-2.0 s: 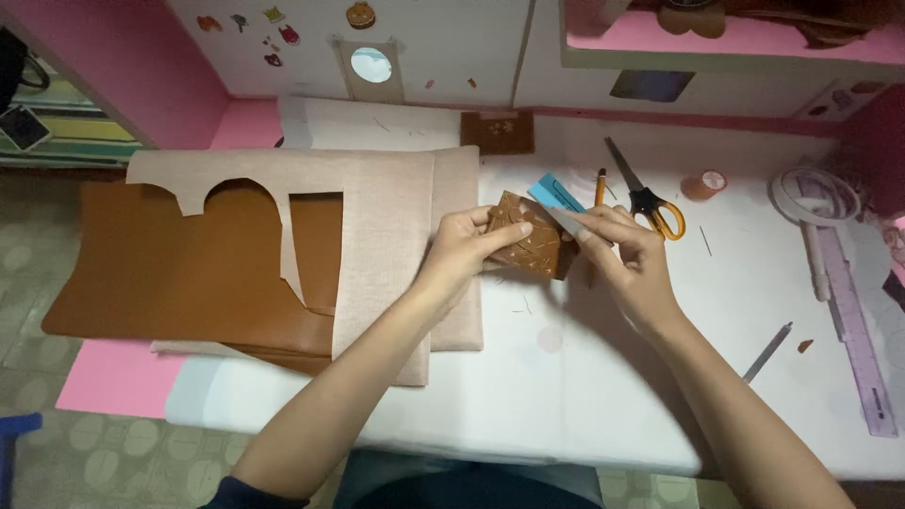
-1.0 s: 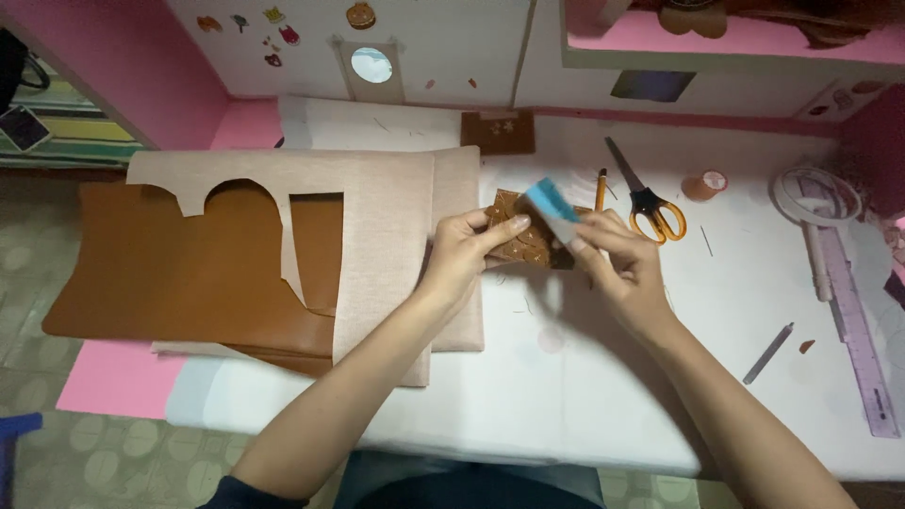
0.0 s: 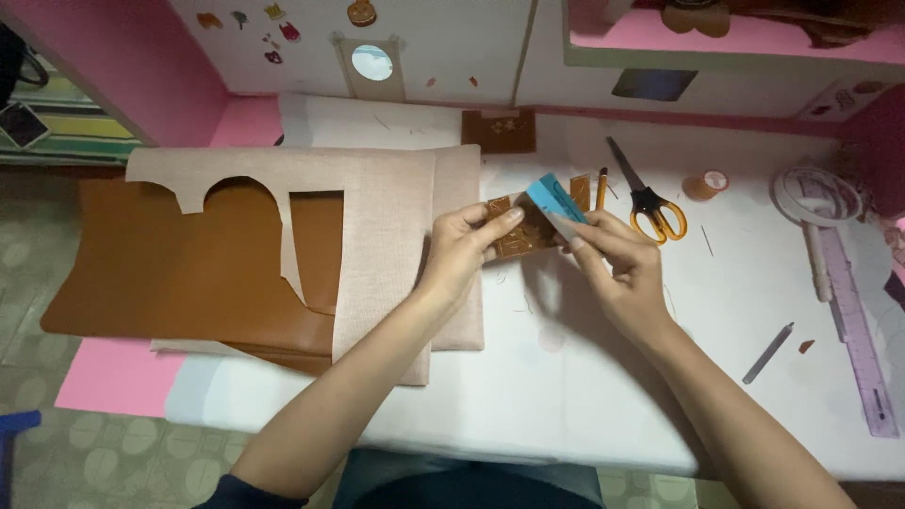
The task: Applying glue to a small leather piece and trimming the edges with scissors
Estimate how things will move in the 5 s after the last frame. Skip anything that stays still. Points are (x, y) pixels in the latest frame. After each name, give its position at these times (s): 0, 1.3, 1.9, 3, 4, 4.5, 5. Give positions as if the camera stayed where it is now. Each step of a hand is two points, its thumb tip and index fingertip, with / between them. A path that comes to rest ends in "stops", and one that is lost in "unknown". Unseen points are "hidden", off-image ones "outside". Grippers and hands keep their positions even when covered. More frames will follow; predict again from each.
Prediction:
brown leather card holder with flower stitching: (530, 223) (543, 236) (546, 241) (545, 223) (542, 217) (547, 205) (568, 215)
folded blue and grey paper strip: (557, 204) (578, 191) (551, 217) (565, 222) (587, 198) (583, 194) (582, 188)
left hand: (522, 214)/(520, 213) (536, 231)/(527, 207) (523, 223)/(521, 210) (515, 213)/(516, 204) (517, 213)/(517, 206) (522, 219)/(519, 207) (544, 240)/(538, 226)
right hand: (573, 239)/(555, 227) (595, 226)/(583, 210) (573, 247)/(560, 237) (590, 244)/(577, 241) (604, 227)/(589, 225) (599, 222)/(587, 217) (601, 215)/(586, 211)

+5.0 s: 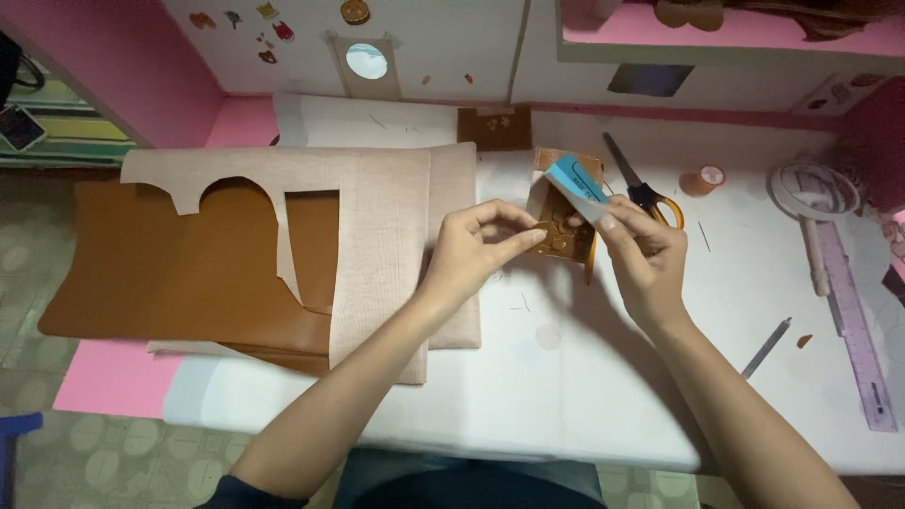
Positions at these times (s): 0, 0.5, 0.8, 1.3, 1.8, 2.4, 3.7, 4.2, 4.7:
brown leather card holder with flower stitching: (563, 212) (562, 212) (549, 217) (555, 197) (545, 201) (545, 251) (542, 217) (542, 190) (560, 215)
folded blue and grey paper strip: (577, 185) (574, 190) (572, 187) (544, 218) (559, 222) (544, 224) (608, 169) (586, 184) (574, 188)
left hand: (539, 237)/(533, 223) (536, 238)/(540, 228) (531, 235)/(534, 219) (541, 240)/(542, 223) (524, 236)/(525, 224) (533, 244)/(533, 227) (514, 210)/(518, 214) (521, 220)/(514, 190) (543, 253)/(542, 218)
right hand: (596, 212)/(581, 208) (595, 217)/(579, 212) (590, 225)/(577, 202) (562, 247)/(546, 235) (585, 246)/(565, 236) (569, 250)/(551, 240) (628, 202)/(608, 195) (612, 215)/(592, 198) (599, 213)/(583, 207)

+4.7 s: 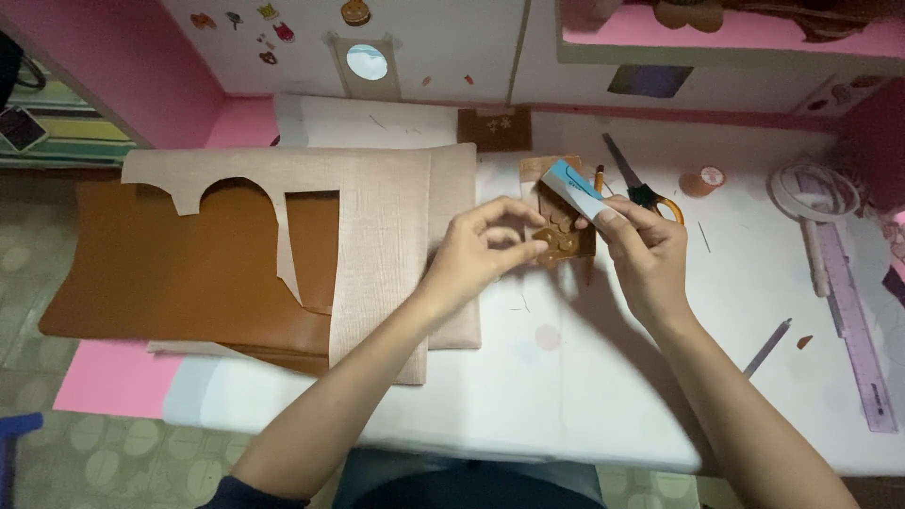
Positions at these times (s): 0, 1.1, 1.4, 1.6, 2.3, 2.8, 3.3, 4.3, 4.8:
brown leather card holder with flower stitching: (560, 215) (504, 174) (501, 166) (500, 165) (505, 168) (519, 182) (509, 171) stops
folded blue and grey paper strip: (574, 188) (562, 197) (562, 208) (551, 215) (546, 221) (579, 188) (549, 221) stops
left hand: (543, 253)/(542, 218) (523, 220)/(514, 213) (520, 220)/(510, 212) (517, 221)/(506, 215) (515, 225)/(506, 215) (532, 222)/(525, 200) (521, 218)/(515, 205) (517, 220)/(508, 208) (516, 220)/(508, 208)
right hand: (600, 213)/(583, 208) (586, 229)/(572, 216) (589, 237)/(569, 225) (581, 244)/(564, 234) (573, 252)/(557, 241) (595, 228)/(589, 214) (572, 246)/(559, 239) (564, 250)/(555, 246) (564, 247)/(554, 245)

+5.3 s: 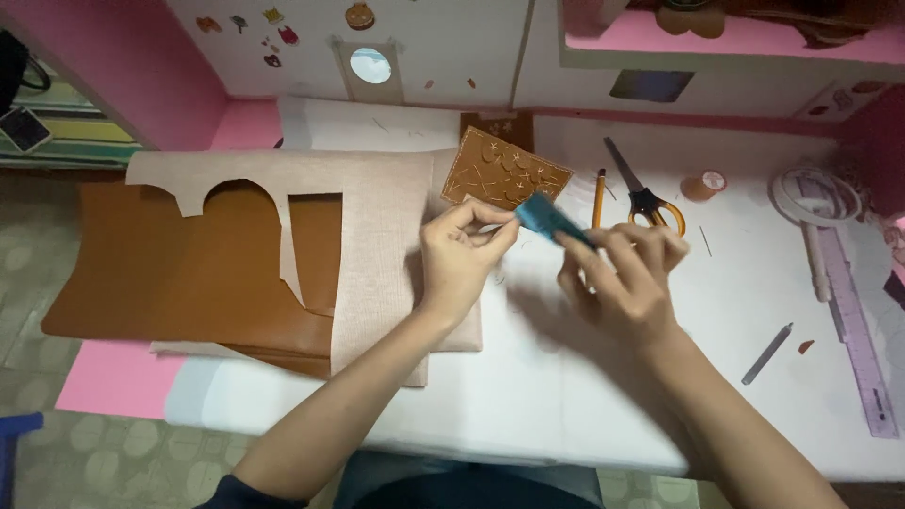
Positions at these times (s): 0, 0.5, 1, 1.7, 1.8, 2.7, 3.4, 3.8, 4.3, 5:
brown leather card holder with flower stitching: (506, 175) (506, 177) (502, 175) (538, 219) (546, 233) (552, 220) (551, 223) (543, 228) (507, 214) (505, 224)
folded blue and grey paper strip: (552, 222) (561, 215) (598, 192) (613, 168) (597, 181) (643, 168) (614, 181) (626, 166) (578, 192) (533, 220)
left hand: (515, 226)/(510, 218) (519, 225)/(512, 217) (517, 217)/(507, 207) (532, 246)/(516, 203) (542, 265)/(531, 219) (537, 242)/(529, 201) (527, 229)/(520, 201) (531, 234)/(511, 198) (517, 221)/(529, 205) (525, 233)/(522, 240)
right hand: (581, 248)/(562, 243) (591, 241)/(567, 237) (615, 231)/(603, 220) (590, 217)/(603, 182) (565, 239)/(586, 195) (599, 208)/(635, 164) (568, 226)/(604, 176) (604, 201)/(619, 169) (592, 230)/(582, 207) (549, 263)/(539, 244)

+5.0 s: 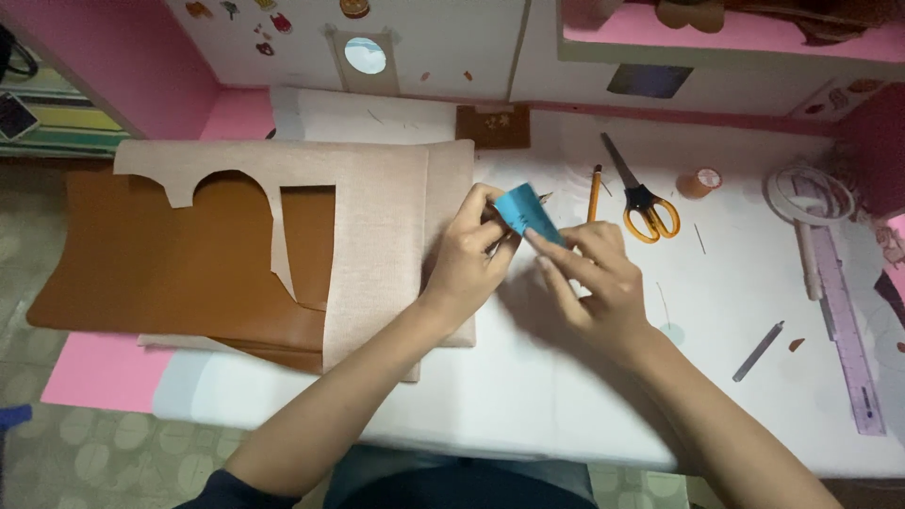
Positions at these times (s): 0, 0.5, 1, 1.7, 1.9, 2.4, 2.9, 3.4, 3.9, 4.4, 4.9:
brown leather card holder with flower stitching: (499, 218) (501, 219) (496, 220) (517, 230) (529, 251) (526, 276) (534, 257) (561, 230) (561, 230) (574, 277) (516, 193)
folded blue and grey paper strip: (527, 215) (535, 210) (528, 218) (618, 166) (604, 171) (567, 193) (586, 182) (631, 161) (629, 160) (590, 178) (562, 216)
left hand: (519, 228)/(516, 234) (516, 229)/(511, 241) (518, 228)/(509, 240) (532, 196)/(533, 209) (545, 221)/(540, 226) (551, 259)/(545, 226) (524, 202)/(538, 206) (485, 188)/(542, 217) (497, 193)/(547, 219) (554, 266)/(560, 295) (504, 211)/(501, 221)
right hand: (543, 258)/(533, 239) (551, 249)/(541, 231) (545, 260)/(531, 241) (613, 202)/(607, 180) (587, 208)/(587, 188) (554, 233)/(559, 210) (563, 226)/(571, 198) (604, 196)/(618, 173) (603, 197)/(619, 174) (572, 218)/(581, 192) (566, 234)/(563, 228)

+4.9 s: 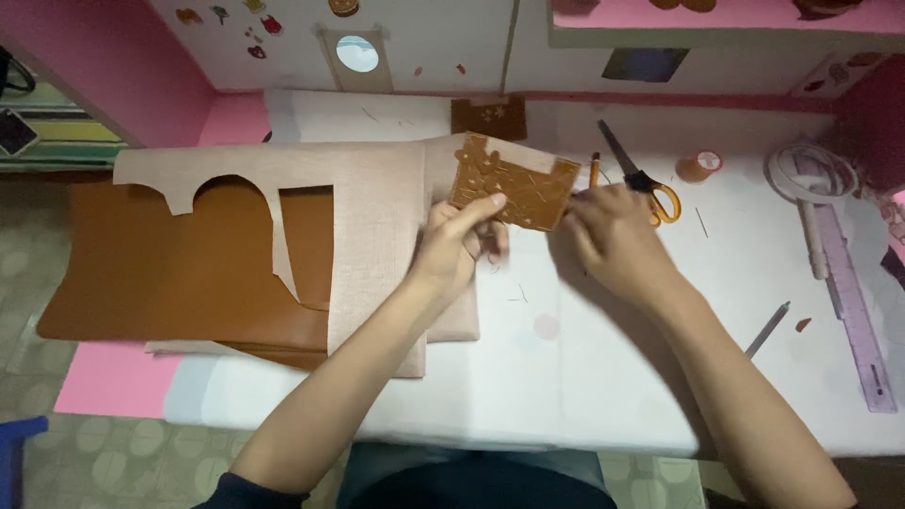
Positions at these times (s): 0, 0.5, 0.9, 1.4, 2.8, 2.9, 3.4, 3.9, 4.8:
brown leather card holder with flower stitching: (515, 185) (500, 177) (487, 170) (481, 161) (491, 221) (491, 219) (497, 224) (501, 231) (492, 238)
folded blue and grey paper strip: (560, 206) (533, 245) stops
scissors with orange and black handles: (636, 178) (636, 181) (638, 181) (598, 188) (570, 230) (570, 231) (570, 235) (569, 235) (558, 237)
left hand: (503, 204)/(500, 214) (494, 194)/(488, 198) (484, 180)/(477, 187) (483, 177)/(477, 179) (498, 202)/(502, 190) (495, 201)/(500, 188) (503, 207)/(506, 202) (509, 213)/(513, 212) (498, 201)/(510, 207)
right hand: (567, 225)/(563, 219) (652, 183)/(652, 178) (650, 203)/(662, 198) (559, 214)/(562, 234) (604, 253)/(626, 260) (612, 255)/(629, 267) (611, 255)/(631, 269) (602, 255)/(625, 268) (567, 269)/(584, 268)

